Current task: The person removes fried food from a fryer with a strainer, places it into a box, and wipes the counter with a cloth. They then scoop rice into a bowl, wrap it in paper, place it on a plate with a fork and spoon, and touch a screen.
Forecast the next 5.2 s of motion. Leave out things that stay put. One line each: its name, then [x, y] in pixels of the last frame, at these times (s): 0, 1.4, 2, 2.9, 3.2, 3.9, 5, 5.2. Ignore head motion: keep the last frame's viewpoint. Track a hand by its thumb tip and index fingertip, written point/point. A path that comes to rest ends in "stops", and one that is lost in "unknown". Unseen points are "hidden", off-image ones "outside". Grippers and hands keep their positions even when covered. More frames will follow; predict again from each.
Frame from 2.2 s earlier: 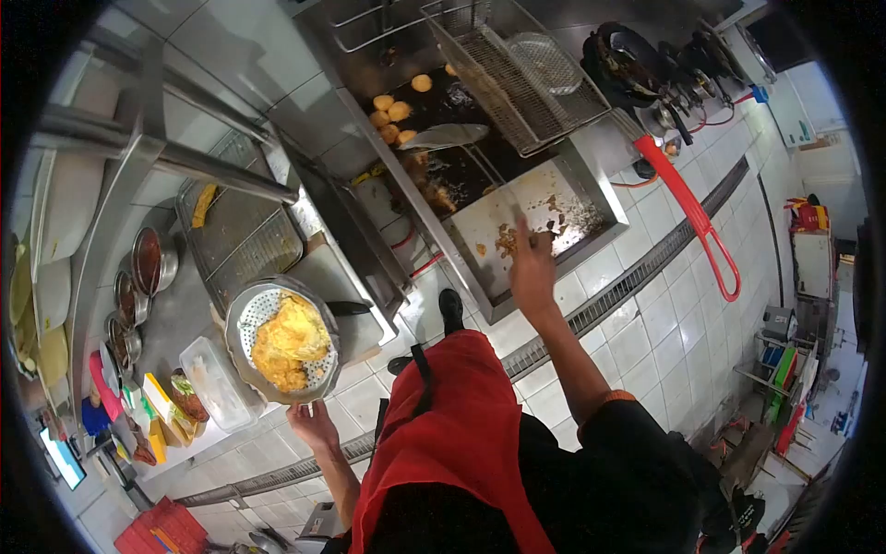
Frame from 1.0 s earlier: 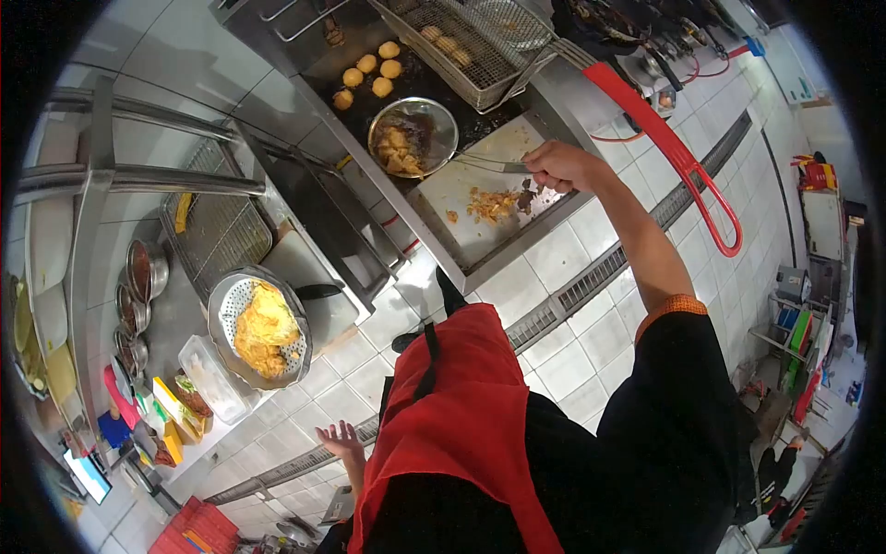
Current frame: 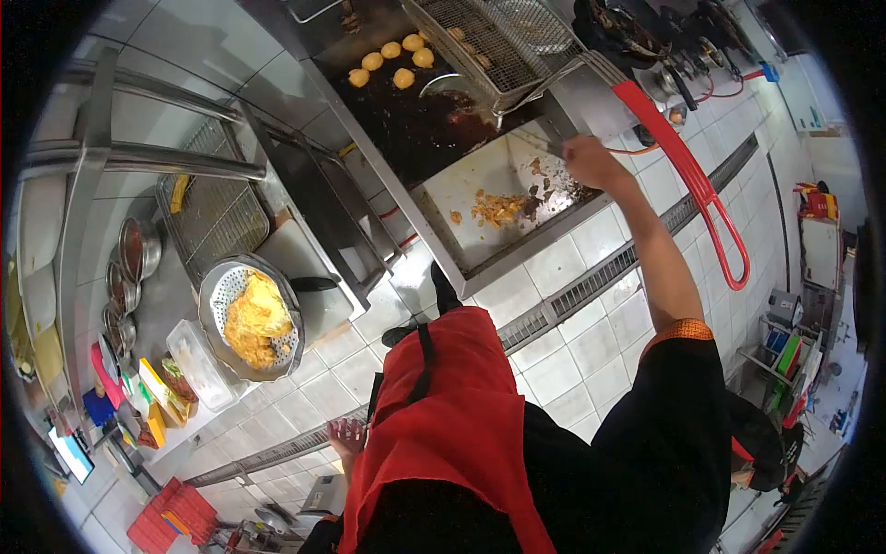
perforated metal colander: [251, 317] [252, 315] [285, 362] [285, 368] [284, 376] [274, 374] [229, 379] [212, 381]
wire mesh strainer with handle: [458, 105] [478, 132] [444, 157] [248, 81] [357, 66] stops
golden-brown fried omelette: [249, 341] [250, 338] [274, 377] [282, 388] [282, 395] [266, 395] [225, 394] [210, 398]
yellow fried omelette: [263, 305] [265, 300] [307, 353] [300, 353] [297, 358] [290, 362] [233, 373] [208, 371]
metal tongs: hidden hidden hidden [295, 200] [333, 188] [264, 356] [206, 381] [181, 368]
batch of small fried pieces: [468, 116] [478, 146] [445, 177] [250, 90] [357, 75] stops
left hand: [322, 421]/[332, 421] [262, 378]/[268, 374] [290, 434]/[288, 423] [306, 434]/[305, 432] [308, 436]/[309, 433] [288, 434]/[287, 435] [244, 435]/[245, 433] [229, 436]/[231, 433]
right hand: [568, 160]/[571, 159] [538, 261]/[537, 265] [535, 300]/[533, 296] [330, 144]/[342, 126] [347, 193]/[352, 173] [269, 346]/[258, 343] [202, 377]/[197, 375] [177, 372]/[172, 368]

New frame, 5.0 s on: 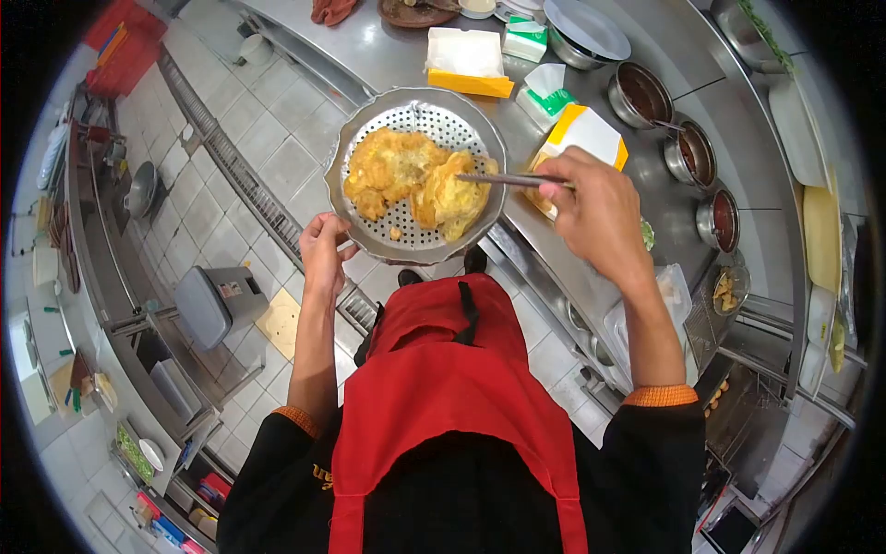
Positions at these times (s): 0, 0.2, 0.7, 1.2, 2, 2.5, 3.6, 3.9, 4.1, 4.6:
perforated metal colander: [417, 176] [404, 144] [410, 117] [413, 142] [423, 147] [417, 144] [417, 139] [423, 145] [426, 155] [441, 177]
golden-brown fried omelette: [385, 168] [371, 139] [380, 111] [382, 131] [397, 141] [383, 143] [372, 157] [377, 158] [392, 158] [528, 154]
yellow fried omelette: [453, 194] [439, 146] [442, 121] [445, 172] [459, 174] [456, 164] [460, 152] [465, 157] [460, 172] [476, 197]
metal tongs: [512, 179] [515, 122] [507, 98] [465, 113] [484, 144] [461, 137] [414, 194] [408, 190] [439, 168] [582, 170]
left hand: [340, 218]/[342, 218] [328, 186]/[331, 188] [335, 149]/[337, 151] [337, 175]/[334, 177] [355, 188]/[356, 192] [360, 193]/[357, 195] [355, 199]/[356, 200] [361, 200]/[362, 202] [366, 204]/[366, 207] [384, 217]/[382, 219]
right hand: [554, 189]/[552, 176] [552, 132]/[551, 120] [541, 100]/[540, 92] [492, 114]/[496, 102] [508, 157]/[514, 147] [492, 165]/[492, 147] [452, 219]/[447, 185] [446, 214]/[442, 192] [475, 183]/[475, 170] [607, 197]/[602, 193]

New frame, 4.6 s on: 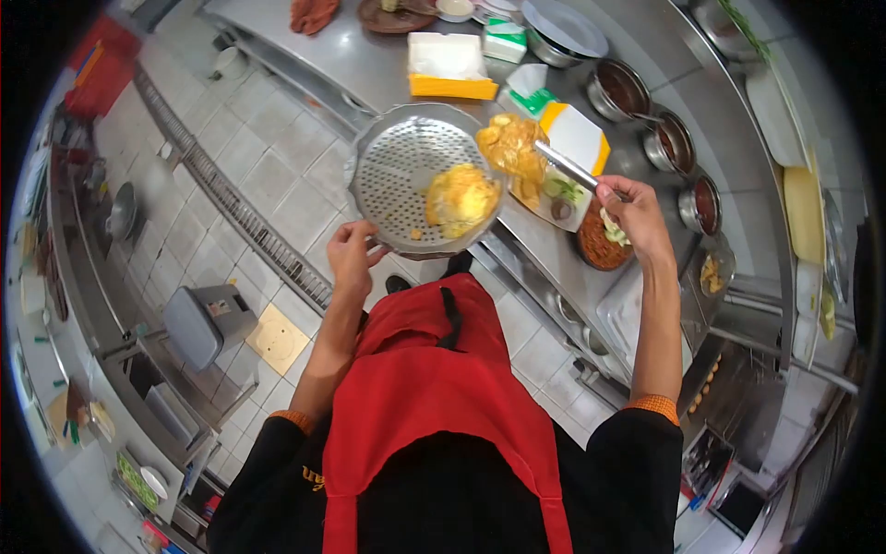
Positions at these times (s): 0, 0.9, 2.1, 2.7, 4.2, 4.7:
perforated metal colander: [426, 180] [402, 191] [377, 152] [356, 98] [351, 80] [344, 84]
golden-brown fried omelette: [514, 152] [533, 177] [543, 196] stops
yellow fried omelette: [462, 198] [428, 212] [409, 180] [387, 100] [461, 117] [465, 120]
metal tongs: [569, 166] [534, 234] [500, 176] [434, 126] [506, 170] [515, 181]
left hand: [371, 224]/[369, 226] [342, 235]/[341, 241] [315, 202]/[312, 202] [306, 142]/[305, 145] [304, 115]/[305, 120] [289, 112]/[288, 115]
right hand: [595, 192]/[589, 188] [550, 249]/[539, 259] [542, 158]/[543, 147] [459, 64]/[462, 66] [517, 120]/[525, 124] [521, 137]/[531, 130]

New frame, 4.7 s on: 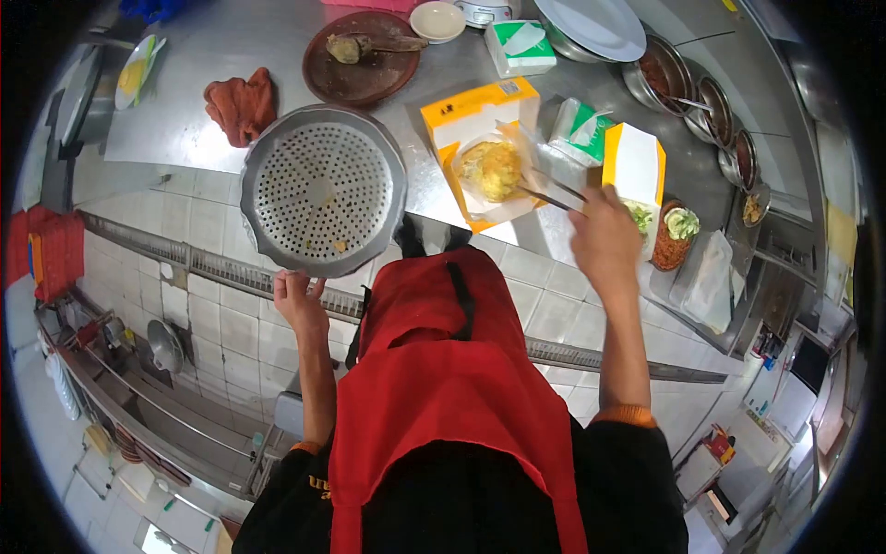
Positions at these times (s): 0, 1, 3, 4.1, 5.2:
perforated metal colander: [323, 191] [703, 329] hidden hidden hidden
metal tongs: [554, 191] [701, 266] [666, 246] [733, 205] [647, 226]
batch of small fried pieces: [752, 211] [752, 211] [752, 211] [752, 211] [671, 243]
left hand: [292, 270]/[293, 269] [694, 340]/[693, 328] [645, 369]/[637, 365] [618, 361]/[607, 350] [658, 281]/[654, 269]
right hand: [578, 218]/[586, 202] [724, 329]/[720, 325] [676, 386]/[673, 382] [757, 237]/[761, 231] [705, 267]/[710, 249]

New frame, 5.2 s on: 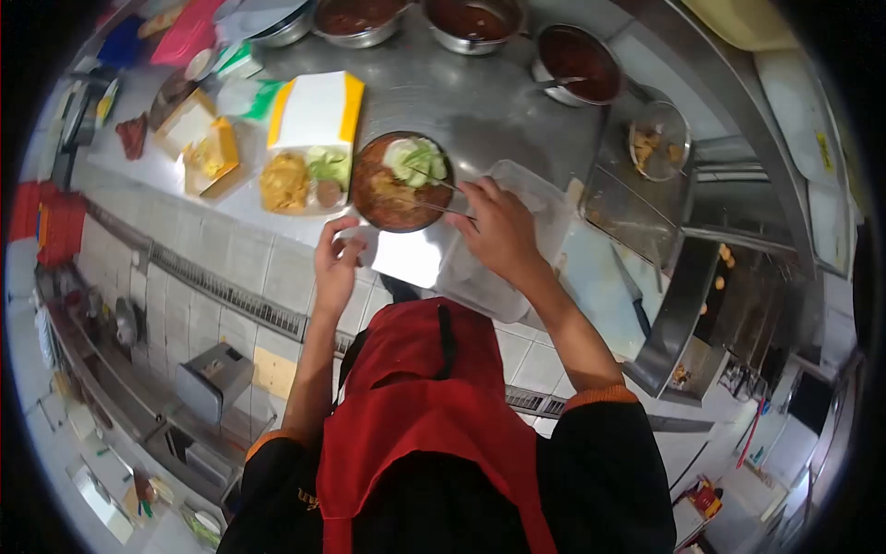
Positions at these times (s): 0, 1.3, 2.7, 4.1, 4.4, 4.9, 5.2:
metal tongs: [440, 195] [659, 177] [645, 161] [614, 174] [651, 156] [501, 203] [479, 223]
left hand: [358, 240]/[356, 225] [340, 256]/[336, 244] [370, 227]/[364, 212] [376, 225]/[369, 207] [377, 224]/[373, 208] [371, 242]/[362, 222] [368, 238]/[361, 216]
right hand: [460, 216]/[470, 188] [660, 204]/[664, 204] [658, 175]/[670, 179] [617, 192]/[633, 187] [662, 168]/[672, 170] [525, 216]/[532, 203] [495, 224]/[508, 205]

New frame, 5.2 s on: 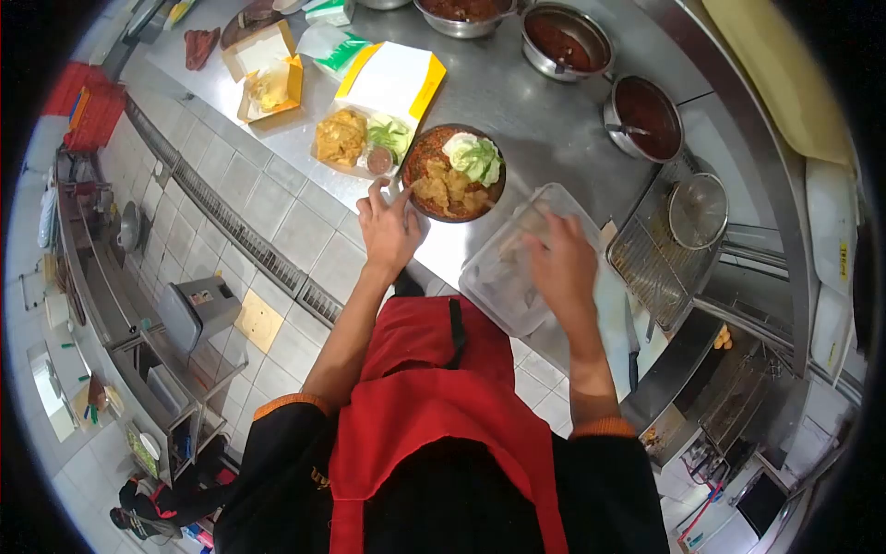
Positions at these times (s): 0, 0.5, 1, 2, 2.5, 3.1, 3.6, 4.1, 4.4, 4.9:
yellow takeaway box with paper liner: [264, 73] [264, 73] [264, 73] [264, 73] [264, 73] [264, 73] [268, 74] [286, 72] [285, 75] [291, 72]
white paper tissue: [317, 40] [317, 40] [317, 40] [264, 154] [372, 157] [368, 126] [296, 101] [292, 80] [293, 82] [371, 59]
left hand: [409, 215]/[409, 192] [323, 301]/[326, 286] [276, 274]/[271, 278] [247, 134]/[255, 123] [249, 154]/[269, 138] [230, 136]/[237, 127] [250, 108]/[247, 93] [251, 93]/[255, 79] [252, 91]/[254, 81] [220, 174]/[228, 167]
right hand: [536, 238]/[552, 224] [654, 281]/[674, 293] [350, 46]/[354, 21] [239, 134]/[241, 115] [349, 150]/[349, 140] [336, 113]/[339, 111] [267, 88]/[270, 86] [264, 78]/[262, 76] [276, 70]/[273, 63] [344, 20]/[350, 21]

